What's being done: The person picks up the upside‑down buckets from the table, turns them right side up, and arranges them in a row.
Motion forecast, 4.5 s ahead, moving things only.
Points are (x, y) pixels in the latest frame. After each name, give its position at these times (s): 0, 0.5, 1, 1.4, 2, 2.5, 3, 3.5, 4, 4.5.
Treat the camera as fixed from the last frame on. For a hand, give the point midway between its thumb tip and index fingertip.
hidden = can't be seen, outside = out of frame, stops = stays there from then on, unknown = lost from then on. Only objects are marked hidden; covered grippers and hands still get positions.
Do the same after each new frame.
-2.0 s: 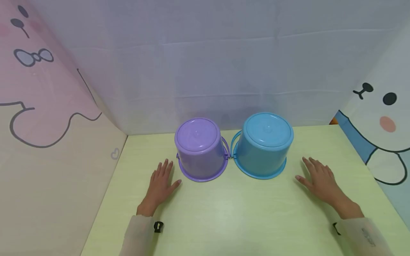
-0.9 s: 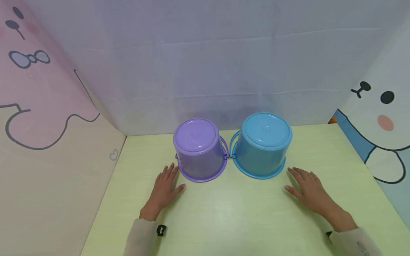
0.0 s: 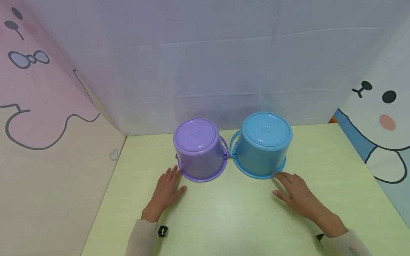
right hand: (272, 184) (259, 186) (245, 186) (232, 184) (220, 180) (219, 180) stops

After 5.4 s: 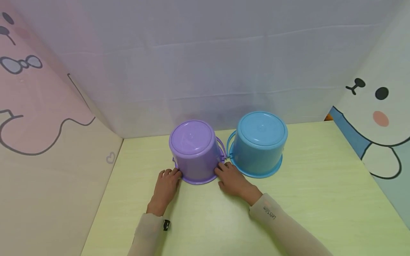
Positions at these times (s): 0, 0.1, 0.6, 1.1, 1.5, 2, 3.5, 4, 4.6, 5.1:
purple plastic bucket: (195, 152) (195, 153) (194, 153) (193, 153) (193, 152) (194, 151) (195, 148) (195, 146) (196, 144) (195, 143)
left hand: (177, 179) (177, 179) (177, 180) (176, 182) (176, 181) (175, 180) (173, 176) (171, 173) (168, 169) (167, 167)
right hand: (217, 178) (217, 177) (218, 177) (217, 178) (217, 178) (217, 177) (216, 172) (216, 170) stops

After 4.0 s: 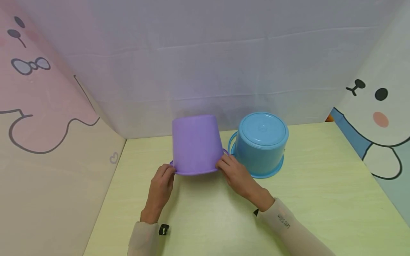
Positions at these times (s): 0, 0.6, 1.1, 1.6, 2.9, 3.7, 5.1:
purple plastic bucket: (197, 146) (197, 143) (197, 142) (195, 147) (194, 155) (196, 158) (195, 154)
left hand: (173, 172) (170, 168) (169, 166) (167, 164) (166, 159) (168, 152) (165, 149)
right hand: (217, 169) (216, 167) (216, 166) (215, 167) (213, 163) (215, 157) (222, 171)

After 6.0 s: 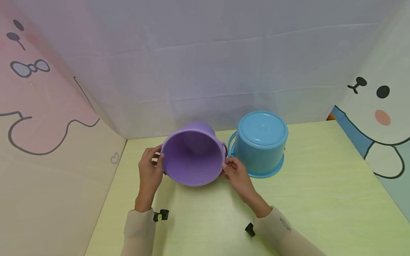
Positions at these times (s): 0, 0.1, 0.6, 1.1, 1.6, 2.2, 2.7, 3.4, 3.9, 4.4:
purple plastic bucket: (193, 154) (194, 154) (194, 153) (194, 152) (195, 149) (193, 147) (191, 146) (189, 143) stops
left hand: (162, 150) (163, 151) (162, 152) (163, 152) (164, 152) (162, 151) (161, 150) (160, 146) (160, 143) (161, 141)
right hand: (222, 165) (222, 163) (223, 155) (223, 152) (224, 146) (221, 142) (219, 138) (216, 132) (215, 127) (214, 125)

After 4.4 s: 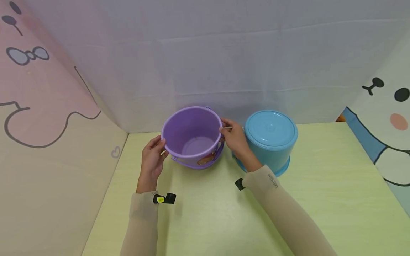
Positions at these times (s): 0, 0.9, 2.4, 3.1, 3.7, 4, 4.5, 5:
left hand: (164, 137) (162, 138) (203, 174) (221, 175) (229, 174) (232, 172) (239, 173) (242, 172)
right hand: (219, 123) (220, 126) (246, 171) (267, 175) (280, 173) (285, 172) stops

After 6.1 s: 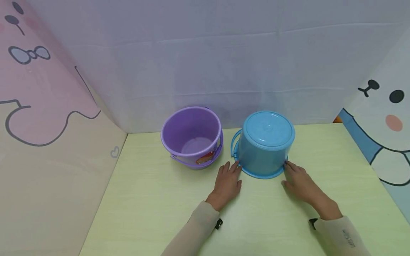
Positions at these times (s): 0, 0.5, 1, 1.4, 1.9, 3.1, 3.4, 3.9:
right hand: (283, 173) (284, 173) (283, 176) (283, 178) (282, 181) (285, 183) stops

